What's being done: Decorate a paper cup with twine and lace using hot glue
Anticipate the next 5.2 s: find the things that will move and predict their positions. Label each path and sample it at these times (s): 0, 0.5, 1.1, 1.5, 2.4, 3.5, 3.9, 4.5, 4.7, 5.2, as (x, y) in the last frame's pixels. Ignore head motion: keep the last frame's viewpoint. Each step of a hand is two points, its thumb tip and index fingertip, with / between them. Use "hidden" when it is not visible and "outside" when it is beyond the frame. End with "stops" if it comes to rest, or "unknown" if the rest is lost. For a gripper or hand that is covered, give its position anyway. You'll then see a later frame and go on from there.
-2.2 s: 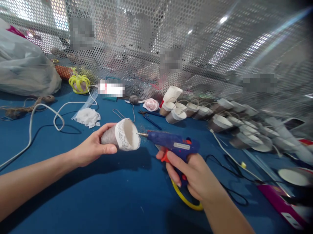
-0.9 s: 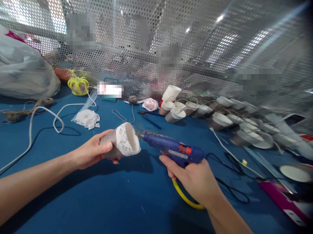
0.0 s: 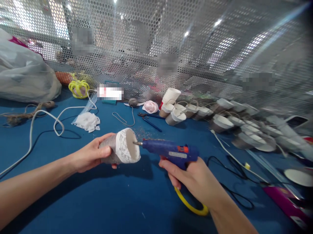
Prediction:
blue hot glue gun: (174, 153) (177, 151) (172, 146) (167, 146) (171, 150) (167, 146) (165, 146) (174, 147) (172, 150) (175, 150)
left hand: (111, 149)/(125, 141) (110, 150)/(123, 140) (111, 157)/(125, 140) (113, 157)/(125, 137) (120, 160)/(122, 137) (116, 164)/(125, 139) (116, 162)/(125, 138) (120, 161)/(120, 135) stops
right hand: (159, 159)/(163, 173) (163, 157)/(165, 170) (163, 152)/(161, 162) (157, 151)/(156, 162) (157, 158)/(165, 173) (158, 153)/(156, 164) (158, 153)/(156, 165) (159, 153)/(160, 163) (156, 158)/(167, 176) (159, 157)/(166, 174)

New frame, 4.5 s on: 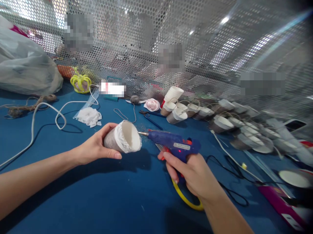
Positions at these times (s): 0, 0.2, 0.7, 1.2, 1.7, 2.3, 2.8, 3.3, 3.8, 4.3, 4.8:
twine-wrapped paper cup with lace trim: (123, 137) (123, 137) (122, 137) (121, 137) (122, 138) (119, 134) (118, 132) (122, 136) (123, 137) (122, 139) (123, 143)
blue hot glue gun: (176, 144) (174, 148) (177, 147) (171, 151) (170, 150) (169, 152) (171, 153) (165, 141) (161, 143) (164, 148) (167, 148)
left hand: (123, 156)/(122, 130) (123, 156)/(121, 131) (124, 155)/(121, 131) (125, 153)/(117, 130) (123, 154)/(117, 130) (122, 148)/(114, 126) (121, 147)/(114, 124) (123, 151)/(124, 130) (123, 154)/(124, 130) (125, 153)/(123, 135) (124, 159)/(124, 139)
right hand: (162, 150)/(161, 159) (157, 154)/(167, 172) (161, 154)/(167, 170) (156, 158)/(164, 165) (157, 156)/(164, 165) (156, 157)/(166, 169) (157, 160)/(170, 175) (161, 147)/(156, 152) (156, 149)/(152, 154) (152, 155)/(159, 170) (155, 156)/(166, 173)

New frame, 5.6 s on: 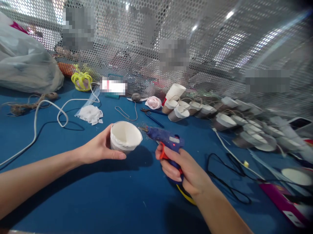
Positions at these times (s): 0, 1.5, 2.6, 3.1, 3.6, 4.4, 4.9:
twine-wrapped paper cup with lace trim: (125, 136) (123, 137) (123, 139) (125, 152) (125, 151) (124, 141) (123, 138)
blue hot glue gun: (168, 140) (172, 140) (167, 147) (169, 148) (173, 148) (174, 145) (173, 148)
left hand: (126, 157)/(125, 130) (128, 157)/(124, 131) (128, 160)/(124, 133) (123, 176)/(133, 150) (122, 174)/(129, 147) (125, 161)/(126, 131) (124, 152)/(124, 128)
right hand: (161, 146)/(158, 155) (162, 145)/(160, 154) (154, 155)/(162, 168) (157, 157)/(164, 165) (159, 159)/(177, 177) (163, 154)/(164, 164) (159, 154)/(170, 168)

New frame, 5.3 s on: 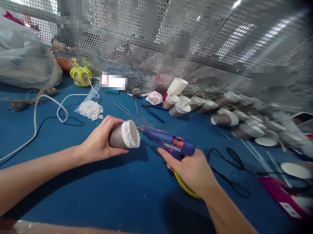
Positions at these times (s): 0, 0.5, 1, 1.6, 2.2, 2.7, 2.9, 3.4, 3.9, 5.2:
twine-wrapped paper cup with lace trim: (125, 135) (124, 135) (122, 130) (121, 128) (120, 125) (126, 131) (126, 131) (125, 133) (126, 136) (124, 132)
blue hot glue gun: (170, 143) (170, 143) (170, 144) (169, 145) (175, 143) (170, 133) (166, 134) (165, 141) (169, 141) (164, 135)
left hand: (127, 149)/(125, 124) (127, 149)/(125, 124) (125, 143)/(123, 120) (124, 140)/(121, 117) (123, 139)/(119, 116) (128, 148)/(125, 124) (129, 148)/(126, 124) (128, 147)/(125, 125) (128, 151)/(126, 129) (129, 152)/(125, 122)
right hand: (158, 148)/(167, 159) (158, 148)/(169, 159) (158, 148)/(167, 159) (157, 150)/(166, 159) (161, 150)/(166, 161) (165, 139)/(160, 143) (161, 140)/(155, 146) (154, 148)/(168, 167) (159, 148)/(174, 167) (158, 141)/(154, 148)

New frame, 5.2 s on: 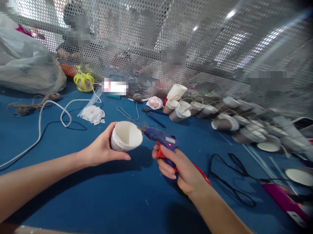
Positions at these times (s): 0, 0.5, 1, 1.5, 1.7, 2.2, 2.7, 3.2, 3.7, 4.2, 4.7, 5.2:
twine-wrapped paper cup with lace trim: (126, 136) (126, 136) (126, 136) (127, 140) (128, 142) (128, 135) (126, 135) (126, 136) (127, 139) (127, 141) (129, 147) (128, 138)
blue hot glue gun: (164, 140) (167, 144) (172, 142) (169, 144) (172, 143) (178, 139) (166, 139) (164, 146) (169, 145) (170, 141) (174, 144) (177, 142)
left hand: (131, 156)/(126, 126) (129, 154)/(125, 126) (129, 154)/(125, 127) (129, 158)/(129, 128) (128, 160)/(129, 130) (126, 151)/(127, 128) (128, 151)/(122, 127) (127, 148)/(122, 129) (128, 153)/(125, 131) (129, 157)/(127, 133) (128, 165)/(130, 140) (128, 155)/(127, 125)
right hand: (159, 145)/(155, 153) (155, 150)/(156, 159) (159, 150)/(171, 170) (158, 152)/(171, 169) (160, 152)/(175, 170) (168, 145)/(165, 153) (160, 144)/(155, 152) (153, 151)/(163, 168) (158, 153)/(161, 161) (159, 151)/(163, 156) (163, 155)/(166, 161) (167, 151)/(165, 155)

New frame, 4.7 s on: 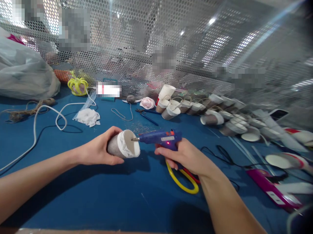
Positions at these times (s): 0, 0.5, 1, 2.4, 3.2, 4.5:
twine-wrapped paper cup with lace trim: (124, 144) (122, 136) (121, 133) (119, 130) (117, 126) (122, 135)
left hand: (123, 161)/(124, 137) (123, 151)/(121, 124) (118, 144)/(121, 123) (116, 139)/(117, 118) (117, 137)/(115, 114) (123, 149)/(122, 127)
right hand: (154, 149)/(158, 154) (157, 145)/(157, 149) (154, 146)/(162, 161) (151, 150)/(161, 162) (155, 147)/(158, 156) (153, 146)/(163, 161)

